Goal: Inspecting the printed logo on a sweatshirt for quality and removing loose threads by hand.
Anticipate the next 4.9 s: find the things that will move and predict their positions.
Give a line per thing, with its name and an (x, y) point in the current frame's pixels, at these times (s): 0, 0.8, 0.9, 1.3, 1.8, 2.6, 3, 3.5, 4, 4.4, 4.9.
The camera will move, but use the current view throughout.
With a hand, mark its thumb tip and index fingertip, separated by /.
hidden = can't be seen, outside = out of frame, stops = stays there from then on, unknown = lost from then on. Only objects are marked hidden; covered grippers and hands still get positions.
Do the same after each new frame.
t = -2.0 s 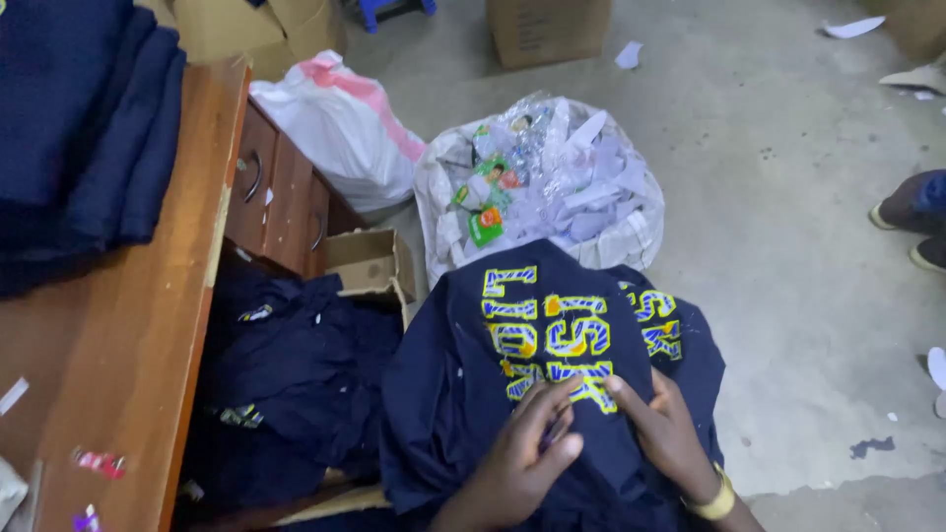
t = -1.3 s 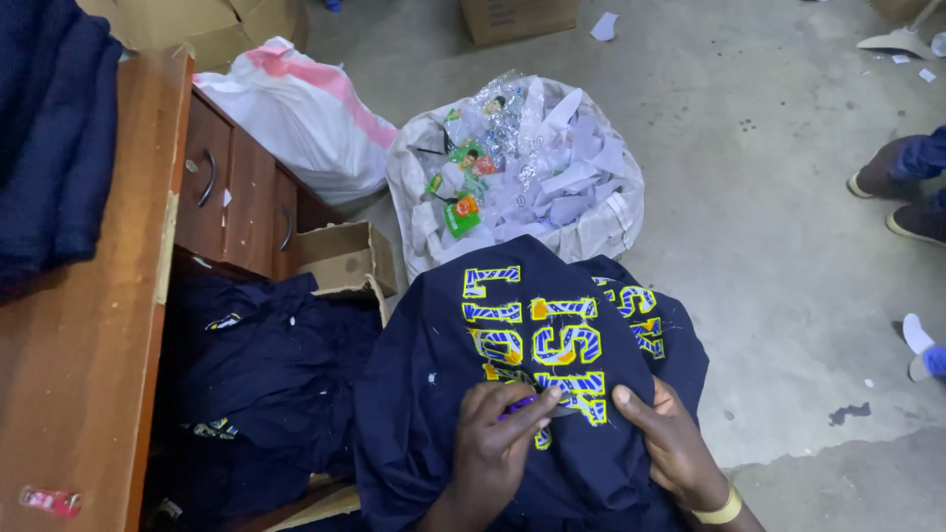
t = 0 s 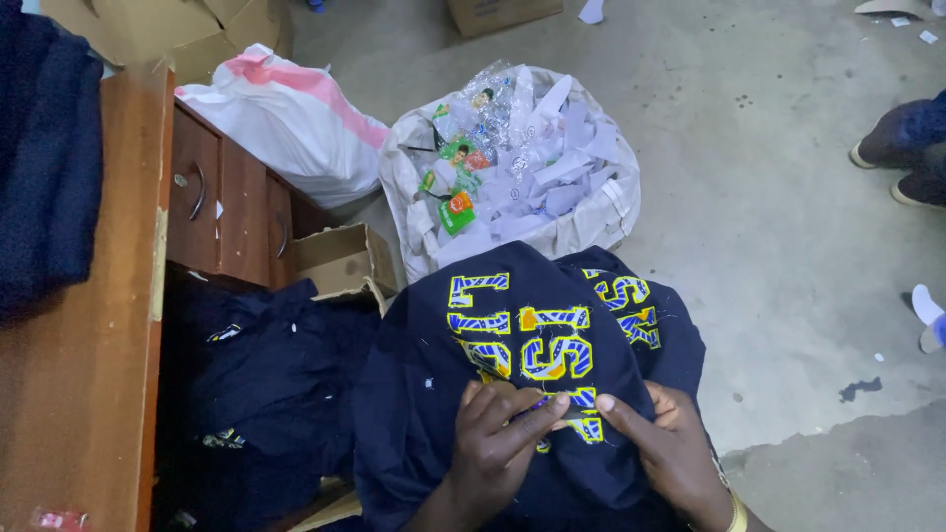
purple thread snips: (535, 406) (528, 414) (520, 414) (534, 413) (530, 412) (525, 413) (525, 426) (522, 402) (528, 406) (530, 406) (531, 435)
left hand: (557, 426)/(566, 400) (555, 423)/(561, 402) (551, 423)/(542, 389) (560, 434)/(557, 397) (559, 432)/(554, 396) (554, 419)/(547, 384) (555, 440)/(561, 417) (546, 424)/(562, 409) (542, 425)/(561, 412) (543, 425)/(561, 415) (563, 445)/(561, 420)
right hand: (605, 404)/(590, 406) (610, 398)/(589, 400) (614, 395)/(590, 395) (614, 397)/(594, 395) (613, 398)/(591, 398) (603, 410)/(582, 375) (604, 403)/(585, 388) (594, 417)/(582, 403) (593, 416)/(574, 402) (594, 415)/(574, 404) (599, 405)/(582, 396)

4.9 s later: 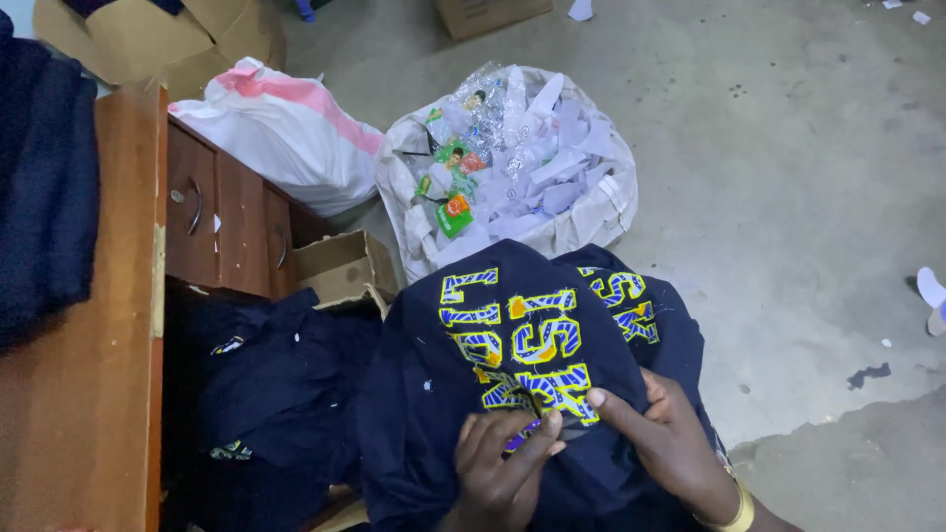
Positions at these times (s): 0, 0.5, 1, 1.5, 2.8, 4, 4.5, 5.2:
navy sweatshirt with ISK LIONS lettering: (503, 375) (504, 372) (506, 373) (508, 376) (512, 376) (518, 384) (514, 392) (510, 385)
left hand: (561, 441)/(558, 416) (560, 434)/(563, 415) (555, 435)/(553, 408) (551, 427)/(547, 401) (540, 438)/(536, 410) (538, 439)/(534, 411) (540, 446)/(544, 416) (549, 449)/(548, 418)
right hand: (596, 401)/(580, 392) (598, 401)/(584, 394) (608, 397)/(588, 386) (616, 392)/(592, 386) (608, 413)/(587, 383) (603, 425)/(585, 404) (599, 443)/(588, 404) (601, 441)/(606, 376)

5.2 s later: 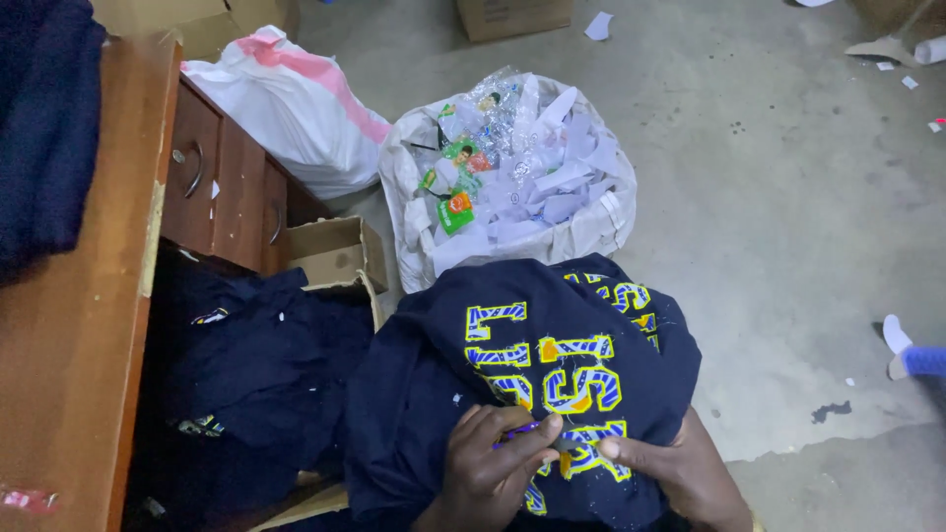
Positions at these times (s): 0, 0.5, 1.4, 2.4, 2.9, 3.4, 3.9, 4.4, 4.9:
navy sweatshirt with ISK LIONS lettering: (514, 389) (515, 391) (513, 390) (521, 395) (515, 397) (517, 402) stops
purple thread snips: (532, 432) (549, 422) (546, 434) (523, 423) (514, 420) (521, 428) (514, 425) (524, 431) (534, 439)
left hand: (553, 454)/(556, 423) (566, 446)/(578, 417) (564, 446)/(574, 428) (529, 435)/(549, 417) (534, 436)/(535, 407) (544, 437)/(542, 413) (543, 433)/(541, 408) (550, 444)/(547, 413) (554, 439)/(558, 420)
right hand: (604, 451)/(610, 388) (619, 437)/(609, 395) (618, 421)/(602, 399) (646, 433)/(635, 427) (632, 439)/(603, 428) (635, 450)/(606, 421) (629, 470)/(623, 418) (623, 459)/(643, 315) (625, 436)/(635, 316)

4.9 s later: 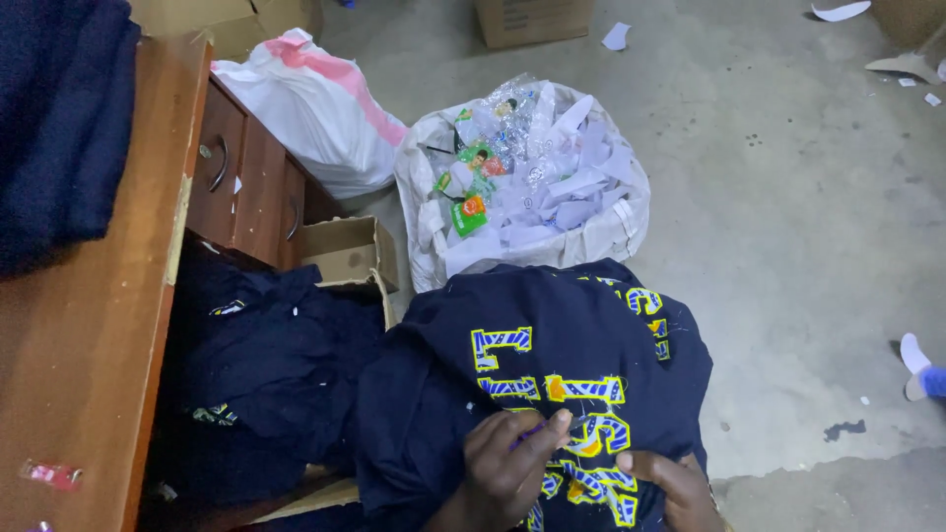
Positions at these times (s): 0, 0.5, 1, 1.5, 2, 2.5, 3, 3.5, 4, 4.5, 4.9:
purple thread snips: (541, 432) (546, 414) (551, 417) (543, 412) (542, 406) (535, 417) (554, 427) stops
left hand: (561, 433)/(566, 413) (565, 428)/(571, 399) (555, 427)/(577, 405) (562, 422)/(572, 398) (560, 419)/(566, 393) (555, 422)/(568, 400) (572, 441)/(580, 417) (568, 447)/(578, 422) (557, 450)/(583, 426) (569, 446)/(581, 421) (554, 436)/(574, 422)
right hand: (632, 432)/(644, 315) (611, 461)/(648, 309) (609, 456)/(651, 326) (609, 451)/(649, 334) (622, 453)/(632, 395) (623, 452)/(643, 331) (643, 409)/(630, 387) (631, 415)/(622, 408) (629, 421)/(627, 387) (632, 420)/(621, 410) (633, 425)/(622, 417)

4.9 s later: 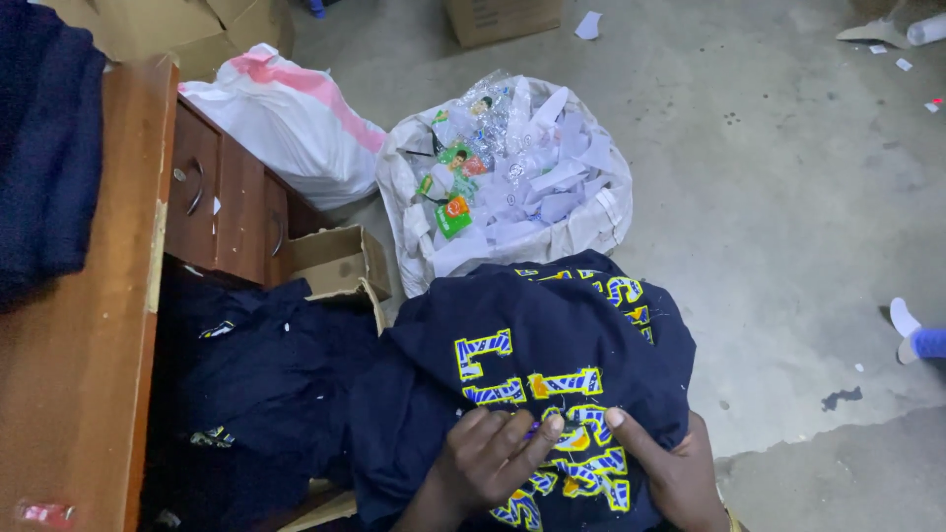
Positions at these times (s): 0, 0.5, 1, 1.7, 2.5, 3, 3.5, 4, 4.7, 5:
purple thread snips: (535, 433) (536, 432) (537, 431) (535, 433) (539, 437) (525, 409) (527, 411) (532, 419) (521, 408) (520, 381)
left hand: (538, 436)/(554, 420) (544, 435)/(558, 420) (543, 431)/(557, 414) (554, 446)/(562, 416) (561, 451)/(565, 417) (539, 430)/(562, 409) (538, 429)/(554, 402) (549, 431)/(557, 404) (535, 424)/(549, 404) (536, 414)/(563, 406)
right hand: (615, 418)/(605, 411) (611, 419)/(604, 417) (608, 416)/(603, 412) (608, 412)/(606, 397) (609, 416)/(601, 400) (603, 424)/(599, 386) (604, 422)/(603, 378) (601, 426)/(608, 391) (602, 422)/(597, 384) (596, 428)/(579, 409)

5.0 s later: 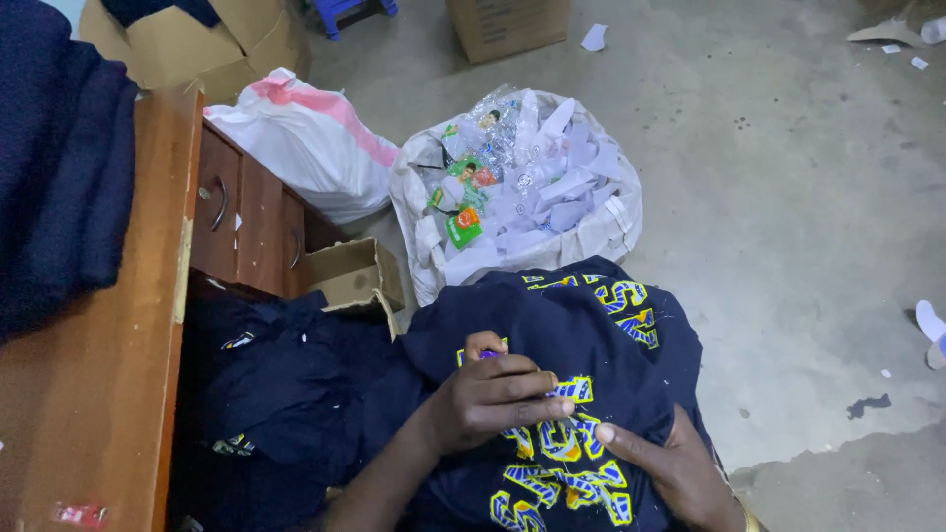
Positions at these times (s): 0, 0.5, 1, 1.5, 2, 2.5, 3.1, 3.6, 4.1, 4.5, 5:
purple thread snips: (526, 381) (536, 379) (535, 379) (507, 423) (537, 442) (510, 446) (501, 443) (497, 446) (500, 443) (509, 448) (507, 451)
left hand: (541, 414)/(568, 405) (552, 415)/(575, 410) (551, 415)/(575, 412) (538, 435)/(531, 402) (556, 446)/(550, 424) (533, 452)/(525, 425) (524, 450)/(523, 429) (524, 448)/(522, 426) (520, 450)/(510, 424) (531, 456)/(520, 430) (522, 453)/(518, 430)
right hand: (602, 429)/(586, 411) (608, 425)/(588, 403) (611, 422)/(594, 401) (648, 445)/(625, 432) (639, 432)/(627, 413) (644, 431)/(610, 431) (646, 432)/(611, 413) (643, 422)/(614, 394) (634, 430)/(604, 436) (637, 441)/(601, 439) (640, 441)/(614, 446)

